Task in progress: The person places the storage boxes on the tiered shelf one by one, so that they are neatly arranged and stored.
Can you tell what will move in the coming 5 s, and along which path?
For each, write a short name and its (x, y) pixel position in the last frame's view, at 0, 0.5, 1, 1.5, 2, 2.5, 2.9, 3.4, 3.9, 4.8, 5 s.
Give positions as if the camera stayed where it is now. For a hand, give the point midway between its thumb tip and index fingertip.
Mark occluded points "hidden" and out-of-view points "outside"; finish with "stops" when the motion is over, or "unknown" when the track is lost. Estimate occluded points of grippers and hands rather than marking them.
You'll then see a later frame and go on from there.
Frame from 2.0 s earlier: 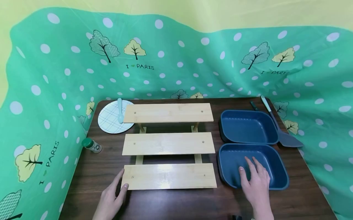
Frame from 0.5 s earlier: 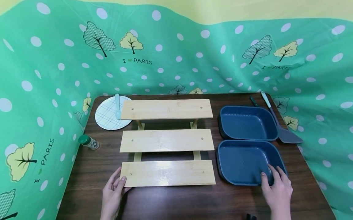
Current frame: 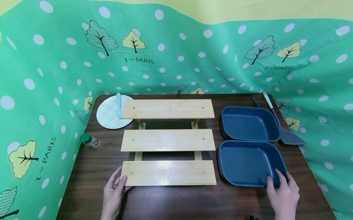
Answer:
dark blue plastic storage box: (252, 163) (252, 163) (252, 163) (252, 163) (252, 163) (252, 162) (252, 163) (253, 163) (254, 163) (258, 165) (259, 163)
right hand: (282, 175) (286, 177) (287, 177) (287, 173) (286, 171) (287, 171) (288, 173) (293, 174) (295, 178) (303, 182) (305, 181)

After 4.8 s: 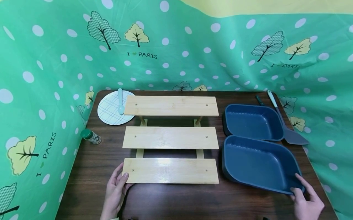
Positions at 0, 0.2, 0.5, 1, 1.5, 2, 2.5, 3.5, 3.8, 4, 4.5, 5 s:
dark blue plastic storage box: (261, 164) (263, 163) (267, 160) (273, 155) (276, 150) (274, 145) (274, 138) (258, 120) (253, 114) (247, 110) (239, 106) (233, 104)
right hand: (307, 182) (309, 182) (312, 181) (317, 180) (319, 179) (316, 175) (313, 170) (295, 147) (291, 140) (286, 135) (276, 126) (269, 122)

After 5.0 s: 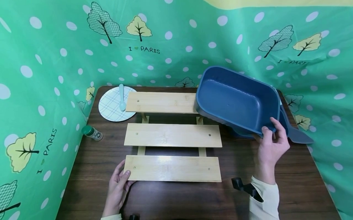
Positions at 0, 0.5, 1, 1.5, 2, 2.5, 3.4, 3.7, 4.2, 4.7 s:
dark blue plastic storage box: (238, 101) (233, 98) (226, 95) (220, 93) (216, 91) (214, 91) (213, 89) (211, 89) (206, 89) (202, 88)
right hand: (276, 121) (271, 117) (265, 113) (258, 108) (255, 106) (253, 105) (252, 102) (250, 102) (244, 100) (241, 99)

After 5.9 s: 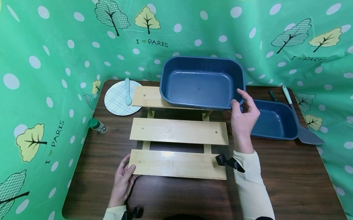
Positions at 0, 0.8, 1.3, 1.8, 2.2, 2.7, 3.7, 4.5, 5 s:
dark blue plastic storage box: (202, 83) (198, 83) (194, 84) stops
right hand: (242, 93) (237, 90) (233, 90) (233, 90) (232, 89) (231, 90) (236, 90) (273, 102) (286, 116)

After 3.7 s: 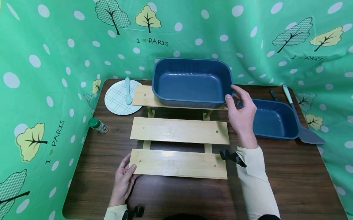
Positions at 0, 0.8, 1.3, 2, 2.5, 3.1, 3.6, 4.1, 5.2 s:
right hand: (237, 89) (275, 101) (287, 115) (304, 130) (303, 134) (299, 131) stops

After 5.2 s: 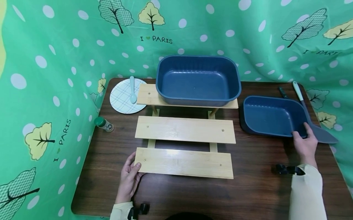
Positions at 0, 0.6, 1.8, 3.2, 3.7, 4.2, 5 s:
dark blue plastic storage box: (274, 116) (276, 117) (286, 118) (294, 126) (293, 130) (284, 134) (264, 138)
right hand: (310, 127) (312, 128) (327, 135) (343, 149) (345, 153) (336, 157) (312, 156)

